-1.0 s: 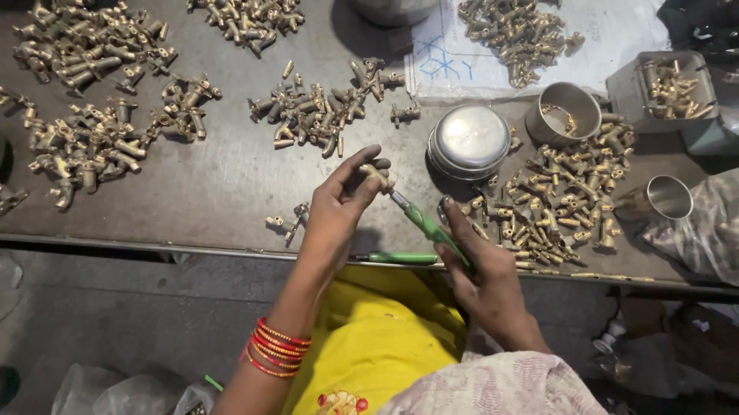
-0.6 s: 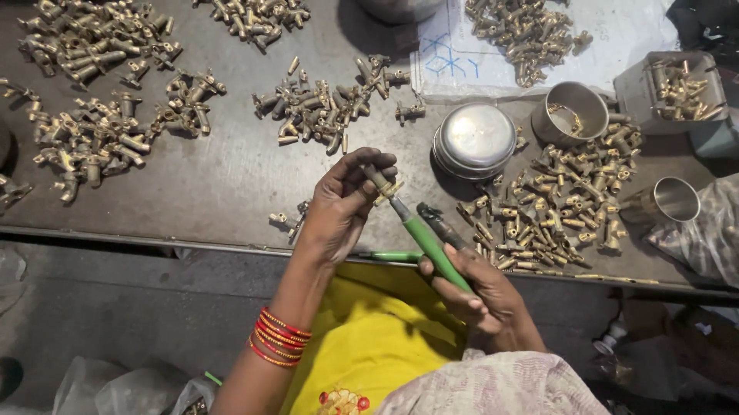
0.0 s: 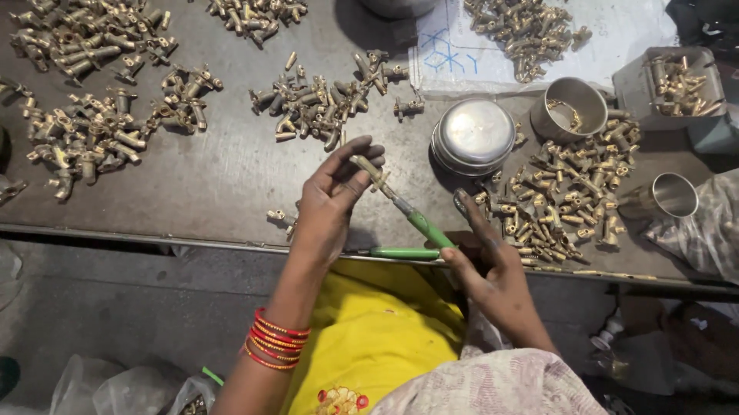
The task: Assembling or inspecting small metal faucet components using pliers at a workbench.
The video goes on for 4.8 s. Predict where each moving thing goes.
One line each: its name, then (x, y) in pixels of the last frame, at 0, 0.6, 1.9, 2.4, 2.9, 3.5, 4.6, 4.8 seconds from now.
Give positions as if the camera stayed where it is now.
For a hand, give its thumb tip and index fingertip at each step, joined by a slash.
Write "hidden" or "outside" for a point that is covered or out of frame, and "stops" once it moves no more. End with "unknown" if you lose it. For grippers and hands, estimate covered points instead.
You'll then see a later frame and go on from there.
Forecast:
green-handled screwdriver: (425, 226) (483, 205) (441, 220) (440, 238) (415, 244) (407, 302) (408, 272) (402, 249)
brass valve body: (408, 108) (408, 108) (401, 164) (374, 176) (362, 224) (404, 241) (394, 219) (375, 207)
small brass spindle: hidden hidden hidden (398, 197) (376, 195) (436, 218) hidden hidden
left hand: (368, 174)/(365, 140) (380, 174)/(382, 153) (402, 167)/(389, 165) (376, 182)/(369, 149) (375, 218)/(377, 198) (424, 236)/(429, 236) (416, 220)/(420, 215) (397, 197)/(395, 195)
right hand: (448, 253)/(465, 196) (514, 224)/(537, 169) (460, 243)/(478, 196) (463, 250)/(476, 204) (435, 261)/(449, 208) (420, 236)/(456, 161) (427, 237)/(446, 171) (429, 261)/(432, 218)

